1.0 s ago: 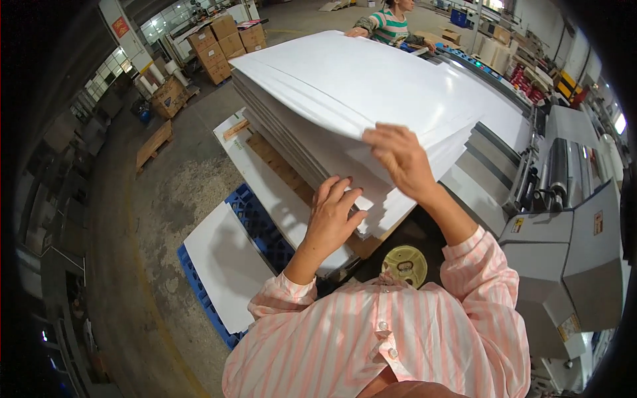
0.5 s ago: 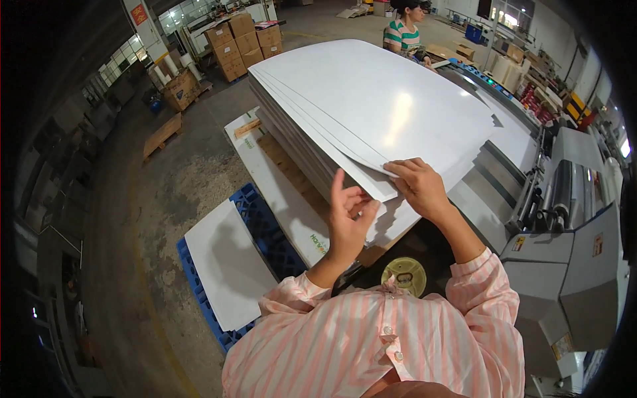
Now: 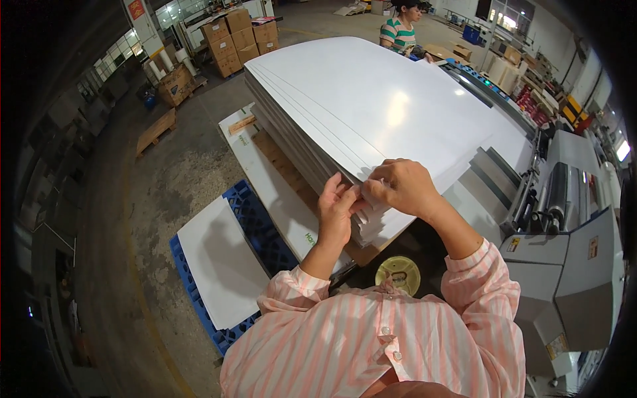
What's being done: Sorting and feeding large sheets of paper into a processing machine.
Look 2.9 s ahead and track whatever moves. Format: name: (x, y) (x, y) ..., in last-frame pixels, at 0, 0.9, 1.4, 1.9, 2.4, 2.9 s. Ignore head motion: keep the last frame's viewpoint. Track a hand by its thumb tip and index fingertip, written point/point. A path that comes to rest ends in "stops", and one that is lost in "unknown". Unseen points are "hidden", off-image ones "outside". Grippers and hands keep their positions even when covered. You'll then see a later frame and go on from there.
bunch of large white paper sheets: (366, 101) (373, 101) (419, 111) (413, 113) (433, 110) (418, 113)
left hand: (354, 185)/(349, 171) (355, 185)/(360, 187) (333, 186)/(340, 191) (340, 186)/(334, 176) (343, 190)/(347, 177) (335, 185)/(337, 172)
right hand: (369, 186)/(380, 183) (378, 175)/(387, 176) (377, 144)/(377, 154) (362, 186)/(362, 174) (388, 126)/(382, 140) (358, 195)/(356, 182)

